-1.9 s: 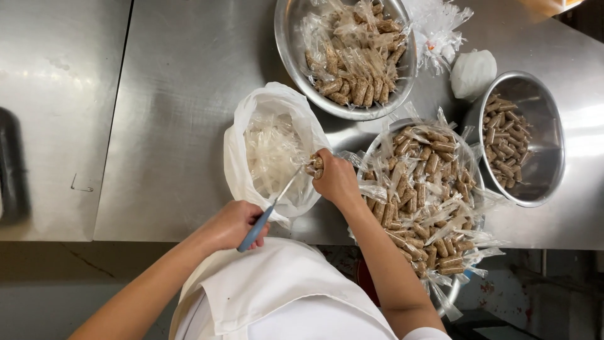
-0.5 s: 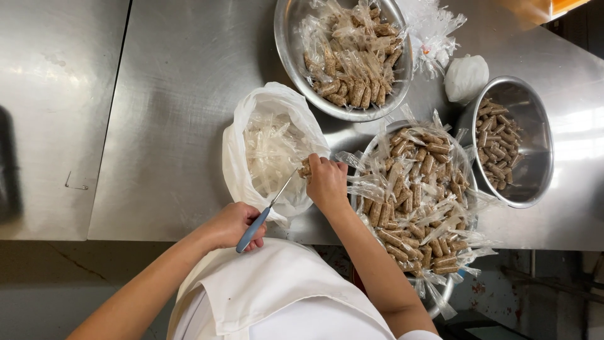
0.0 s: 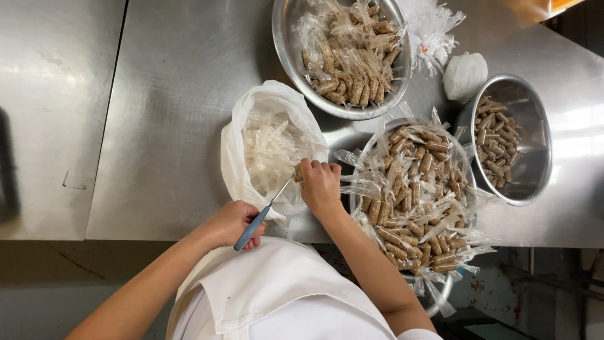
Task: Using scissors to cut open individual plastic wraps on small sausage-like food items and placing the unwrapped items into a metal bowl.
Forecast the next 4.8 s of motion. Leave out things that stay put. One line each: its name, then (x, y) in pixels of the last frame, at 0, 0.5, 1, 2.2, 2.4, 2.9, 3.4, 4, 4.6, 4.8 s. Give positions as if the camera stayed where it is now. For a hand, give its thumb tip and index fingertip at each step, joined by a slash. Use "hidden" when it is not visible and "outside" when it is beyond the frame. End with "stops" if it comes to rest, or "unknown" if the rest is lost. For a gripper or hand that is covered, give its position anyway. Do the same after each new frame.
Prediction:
blue-handled scissors: (266, 210) (265, 215) (264, 210) (301, 227) (303, 223) (301, 210) (293, 208) (290, 204) (279, 205) (265, 204)
bunch of small wrapped sausages: (303, 173) (300, 177) (299, 183) (361, 137) (356, 138) (342, 150) (338, 151) (330, 158) (332, 164) (439, 157)
left hand: (267, 230)/(263, 233) (266, 235)/(261, 238) (264, 233)/(261, 235) (301, 248)/(307, 254) (307, 243)/(310, 249) (308, 230)/(307, 235) (301, 227)/(299, 234) (296, 222)/(293, 228) (286, 216)/(287, 226) (274, 215)/(276, 225)
right hand: (309, 182)/(306, 171) (307, 186)/(305, 175) (305, 197)/(300, 181) (365, 130)/(366, 118) (362, 131)/(363, 118) (344, 143)/(350, 130) (340, 145)/(340, 135) (329, 151)/(331, 150) (332, 154)/(337, 154) (456, 155)/(445, 146)

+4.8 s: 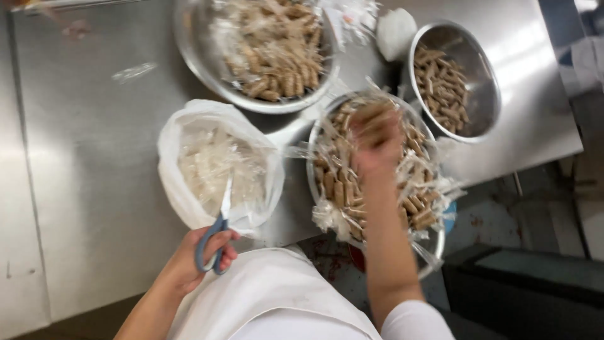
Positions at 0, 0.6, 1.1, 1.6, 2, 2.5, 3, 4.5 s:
blue-handled scissors: (220, 224) (261, 212) (284, 211) (290, 213) (290, 207) (295, 203) (292, 204) (228, 229)
bunch of small wrapped sausages: hidden hidden (367, 169) (401, 121) (403, 130) (381, 121) (417, 137) (261, 166)
left hand: (231, 232)/(238, 240) (269, 223)/(274, 230) (293, 220)/(295, 225) (301, 220)/(301, 227) (300, 215)/(302, 221) (305, 210)/(306, 215) (302, 214)/(303, 218) (234, 256)/(232, 254)
right hand: (387, 117)/(377, 112) (372, 172)/(374, 155) (361, 178)/(369, 169) (399, 130)/(405, 120) (401, 139)/(405, 133) (378, 133)/(385, 124) (404, 140)/(403, 127) (265, 185)/(260, 169)

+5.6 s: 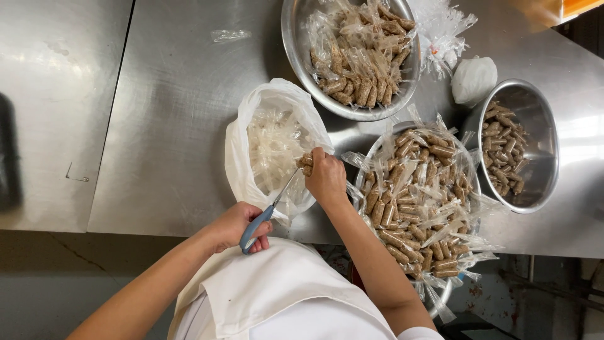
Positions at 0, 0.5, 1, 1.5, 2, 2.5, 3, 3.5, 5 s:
blue-handled scissors: (269, 211) (265, 208) (264, 203) (309, 223) (306, 215) (303, 213) (298, 207) (295, 210) (317, 210)
bunch of small wrapped sausages: (308, 163) (305, 168) (336, 156) (360, 148) (346, 154) (343, 155) (339, 158) (341, 160) hidden
left hand: (273, 228)/(270, 233) (267, 228)/(264, 233) (274, 221)/(273, 226) (318, 243)/(316, 248) (312, 237)/(314, 241) (310, 232)/(311, 238) (307, 223)/(308, 229) (302, 227)/(305, 235) (325, 221)/(323, 229)
right hand: (312, 171)/(315, 160) (310, 171)/(310, 160) (330, 153)/(328, 153) (362, 142)/(362, 132) (347, 150)/(346, 137) (347, 148)/(345, 136) (336, 152)/(347, 148) (340, 154)/(350, 153) (442, 172)/(448, 148)

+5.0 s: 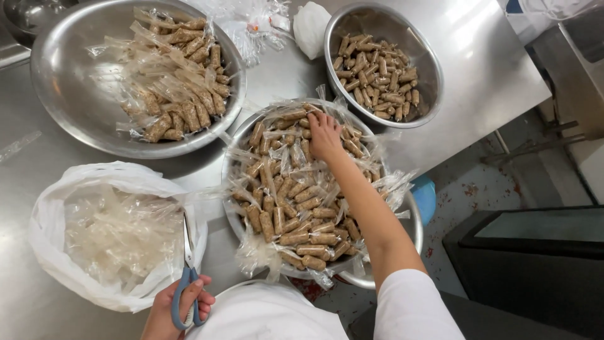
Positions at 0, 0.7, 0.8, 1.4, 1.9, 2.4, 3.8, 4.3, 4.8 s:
blue-handled scissors: (188, 270) (198, 258) (196, 257) (201, 250) (203, 250) (203, 251) (126, 315) (120, 314) (119, 323)
bunch of small wrapped sausages: hidden (297, 116) (288, 120) (303, 117) (354, 105) (362, 133) (167, 226) (163, 237) (155, 238)
left hand: (200, 277)/(210, 282) (212, 264)/(219, 268) (211, 261)/(217, 266) (215, 256)/(221, 260) (216, 257)/(222, 260) (218, 257)/(223, 261) outside (127, 339)/outside outside
right hand: (319, 141)/(310, 115) (310, 127)/(300, 113) (298, 128)/(290, 113) (314, 126)/(312, 116) (339, 123)/(344, 115) (357, 150)/(356, 138) (168, 252)/(156, 231) (169, 259)/(155, 240) (154, 269)/(145, 248)

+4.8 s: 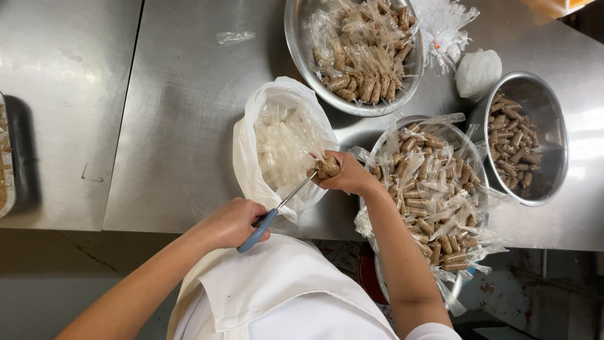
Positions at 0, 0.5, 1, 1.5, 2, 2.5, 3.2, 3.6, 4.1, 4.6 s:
blue-handled scissors: (273, 213) (274, 206) (270, 205) (266, 197) (307, 210) (303, 204) (295, 201) (294, 199) (292, 199) (277, 195)
bunch of small wrapped sausages: (327, 168) (324, 173) (318, 169) (329, 158) (343, 136) (340, 144) (338, 148) (332, 154) (332, 159) (415, 148)
left hand: (268, 234)/(259, 233) (268, 230)/(264, 230) (268, 229)/(266, 227) (271, 217)/(270, 226) (315, 227)/(314, 235) (313, 219)/(314, 229) (303, 216)/(305, 223) (301, 212)/(304, 219) (299, 215)/(303, 223) (286, 205)/(288, 217)
right hand: (315, 190)/(311, 170) (320, 191)/(310, 167) (327, 180)/(313, 162) (324, 169)/(325, 157) (342, 128)/(337, 122) (344, 135)/(336, 125) (338, 139)/(336, 133) (332, 146)/(329, 142) (327, 151)/(333, 153) (432, 135)/(431, 146)

